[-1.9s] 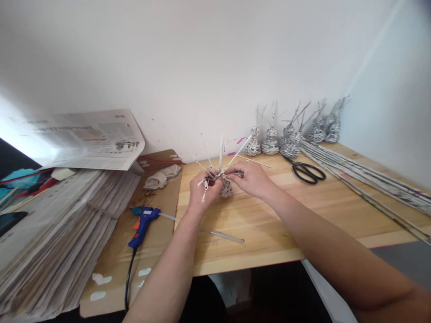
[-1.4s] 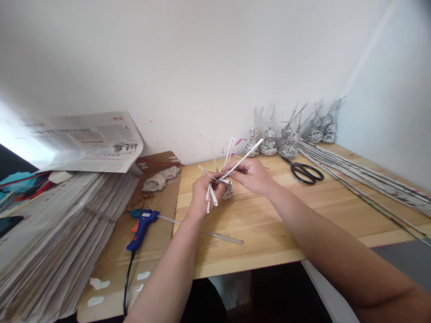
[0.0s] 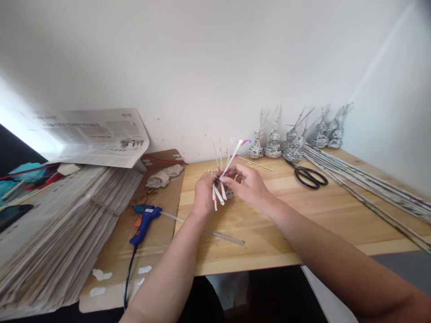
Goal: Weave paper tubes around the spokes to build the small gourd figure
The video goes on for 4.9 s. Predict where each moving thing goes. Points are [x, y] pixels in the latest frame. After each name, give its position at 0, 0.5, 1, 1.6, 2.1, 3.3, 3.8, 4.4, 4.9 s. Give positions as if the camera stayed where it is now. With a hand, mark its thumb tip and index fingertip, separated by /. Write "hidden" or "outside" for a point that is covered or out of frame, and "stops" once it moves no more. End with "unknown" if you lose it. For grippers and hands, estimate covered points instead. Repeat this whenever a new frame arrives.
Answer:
woven newspaper gourd with protruding spokes: [226, 188] [227, 186] [223, 187] [224, 188] [223, 189] [226, 192] [229, 193] [232, 194] [234, 196]
left hand: [225, 180]/[227, 178] [225, 176]/[228, 182] [221, 172]/[224, 173] [224, 173]/[220, 174] [222, 173]/[218, 175] [219, 171]/[219, 168] [224, 181]/[223, 170] [222, 175]/[222, 174] [222, 175]/[222, 178]
right hand: [222, 178]/[222, 174] [227, 173]/[227, 171] [228, 176]/[229, 176] [228, 179]/[226, 177] [227, 179]/[224, 178] [224, 182]/[228, 182] [227, 178]/[230, 181] stops

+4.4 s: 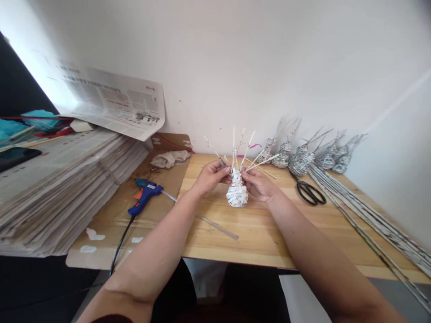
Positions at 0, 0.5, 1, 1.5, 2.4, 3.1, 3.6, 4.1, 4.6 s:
left hand: [234, 170]/[232, 169] [233, 170]/[230, 173] [236, 179]/[227, 175] [235, 174]/[223, 173] [235, 172]/[230, 173] [236, 179]/[232, 176] [237, 180]/[233, 179] [235, 173]/[231, 174] [231, 176]/[230, 175]
right hand: [241, 173]/[240, 175] [239, 173]/[240, 178] [239, 176]/[239, 179] [233, 179]/[237, 179] [234, 177]/[239, 178] [235, 177]/[237, 178] [234, 177]/[238, 179] [235, 174]/[237, 175] [233, 177]/[234, 177]

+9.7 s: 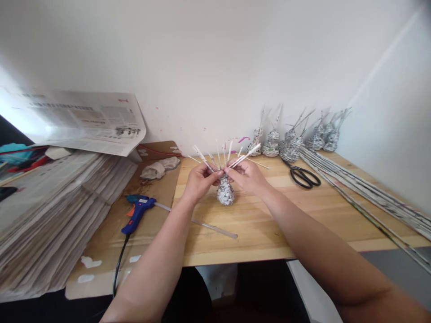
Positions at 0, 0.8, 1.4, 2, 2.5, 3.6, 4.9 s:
woven newspaper gourd with protruding spokes: [225, 190] [224, 189] [227, 188] [225, 186] [222, 185] [227, 178] [227, 179]

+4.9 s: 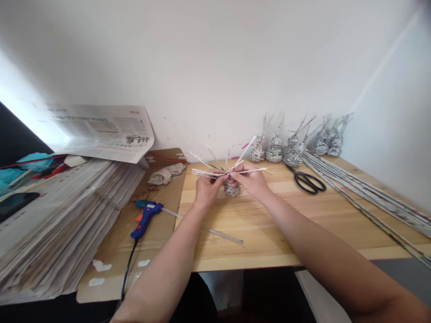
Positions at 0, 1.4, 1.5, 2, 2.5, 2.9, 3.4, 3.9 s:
left hand: [227, 176]/[226, 175] [226, 175]/[225, 175] [226, 175]/[225, 176] [229, 177]/[227, 178] [229, 179]/[230, 179] [233, 182]/[233, 183] stops

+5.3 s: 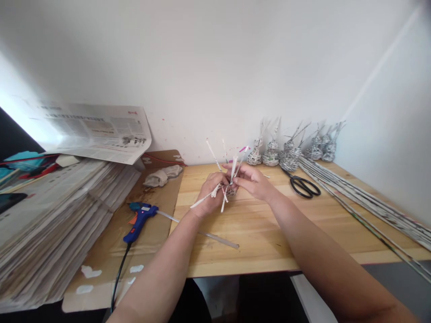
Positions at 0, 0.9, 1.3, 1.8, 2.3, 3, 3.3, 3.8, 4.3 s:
woven newspaper gourd with protruding spokes: [230, 188] [228, 184] [230, 185] [228, 189] [229, 192] [228, 193] [234, 196] [238, 196] [233, 196]
left hand: [230, 186]/[228, 190] [227, 185]/[226, 187] [229, 186]/[227, 189] [225, 183]/[223, 186] [224, 185]/[222, 185] [226, 185]/[225, 178] [224, 179]/[221, 173] [223, 178]/[222, 177] [224, 178]/[219, 177]
right hand: [232, 180]/[224, 168] [231, 175]/[231, 177] [229, 174]/[231, 175] [231, 177]/[226, 180] [227, 179]/[227, 183] [227, 179]/[231, 183] [233, 174]/[231, 178] [232, 175]/[228, 181] [230, 175]/[232, 178]

